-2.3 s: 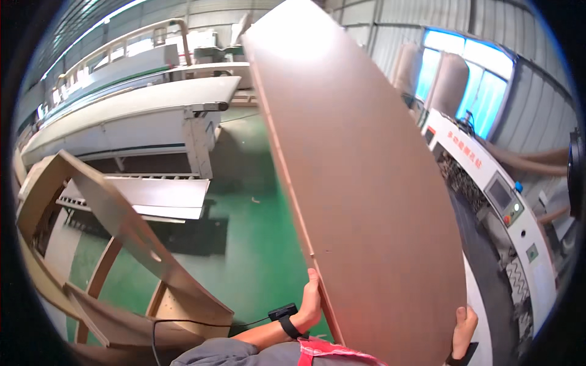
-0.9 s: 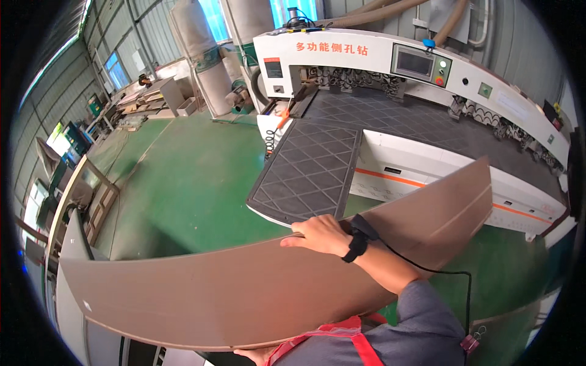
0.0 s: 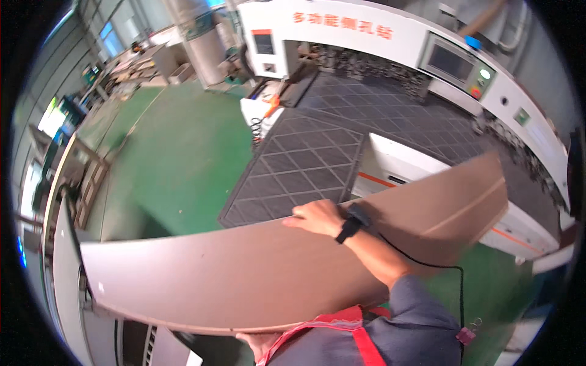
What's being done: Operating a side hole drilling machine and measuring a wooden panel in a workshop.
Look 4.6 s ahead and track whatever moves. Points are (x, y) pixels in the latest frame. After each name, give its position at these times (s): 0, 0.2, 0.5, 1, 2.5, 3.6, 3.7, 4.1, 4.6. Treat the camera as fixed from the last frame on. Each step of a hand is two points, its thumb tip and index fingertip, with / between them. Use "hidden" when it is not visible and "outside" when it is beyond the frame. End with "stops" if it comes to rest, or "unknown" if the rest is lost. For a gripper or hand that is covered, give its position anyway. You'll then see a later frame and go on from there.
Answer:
long brown wooden panel: (288, 273) (297, 255) (295, 243) (288, 227) (274, 215) (259, 213) (281, 216) (358, 216) (388, 214)
right hand: (287, 222)/(305, 220) (312, 203)/(331, 205) (330, 189)/(345, 191) (350, 182)/(362, 184) (357, 194)/(360, 178) (318, 234)/(330, 214) (311, 237)/(322, 215) (358, 270)/(364, 246) (407, 260)/(416, 238)

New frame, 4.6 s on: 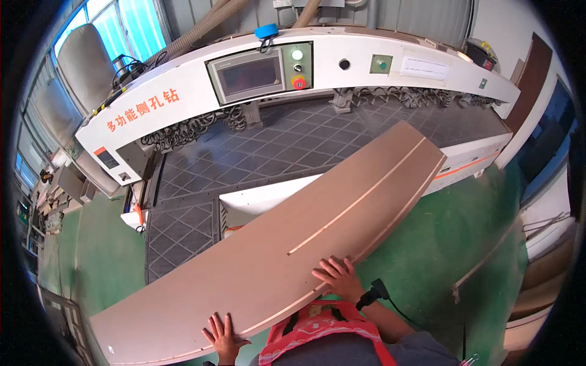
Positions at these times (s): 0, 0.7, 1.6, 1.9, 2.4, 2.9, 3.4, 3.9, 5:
left hand: (252, 346)/(226, 317) (252, 253)/(240, 243) (250, 251)/(239, 241) stops
right hand: (322, 294)/(315, 273) (305, 145)/(303, 139) (283, 104)/(286, 119) (297, 230)/(300, 222) (299, 120)/(295, 116) (270, 45)/(263, 29) (266, 42)/(268, 29) (332, 204)/(331, 193) (353, 229)/(352, 217)

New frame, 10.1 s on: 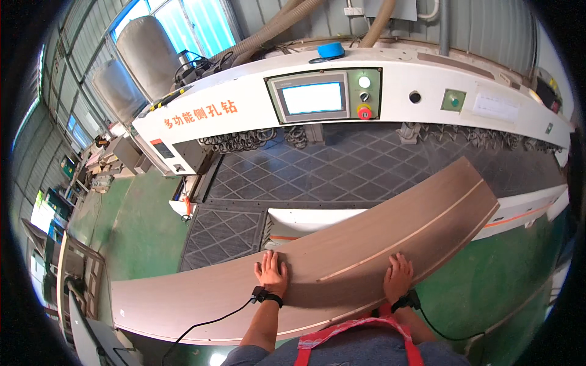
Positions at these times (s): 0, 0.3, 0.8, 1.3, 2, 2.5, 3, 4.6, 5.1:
right hand: (390, 270)/(393, 258) (373, 256)/(374, 242) (336, 147)/(326, 127) (333, 130)/(322, 110) (334, 132)/(332, 131) (317, 120)/(315, 120) (317, 135)/(315, 129) (329, 200)/(336, 196) (323, 160)/(331, 162)

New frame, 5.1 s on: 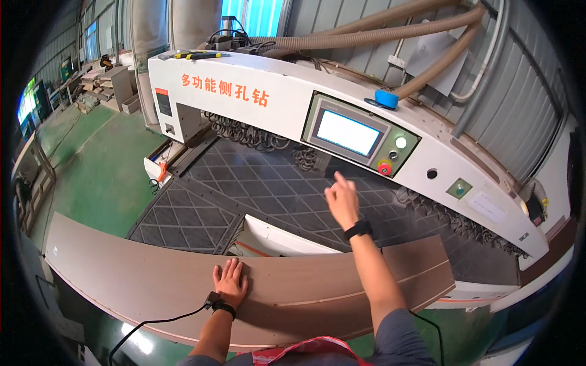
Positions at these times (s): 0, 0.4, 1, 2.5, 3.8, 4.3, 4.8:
right hand: (326, 192)/(332, 196) (343, 169)/(344, 171) (347, 173)/(348, 173) (288, 268)/(296, 263) stops

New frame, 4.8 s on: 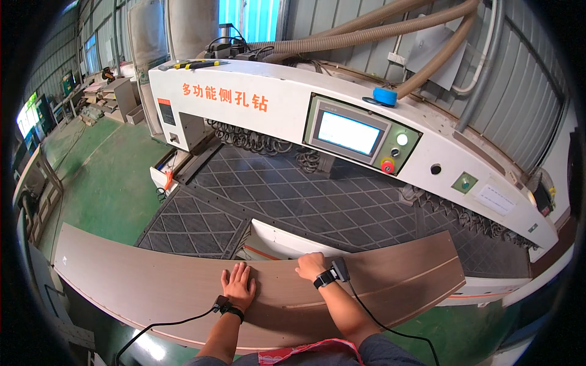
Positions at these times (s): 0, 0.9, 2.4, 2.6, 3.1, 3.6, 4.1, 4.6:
right hand: (296, 270)/(304, 266) (297, 270)/(305, 266) (344, 166)/(341, 160) (338, 162)/(336, 159) (339, 142)/(330, 137) (338, 140)/(332, 136) (337, 152)/(333, 149) (339, 160)/(335, 159)

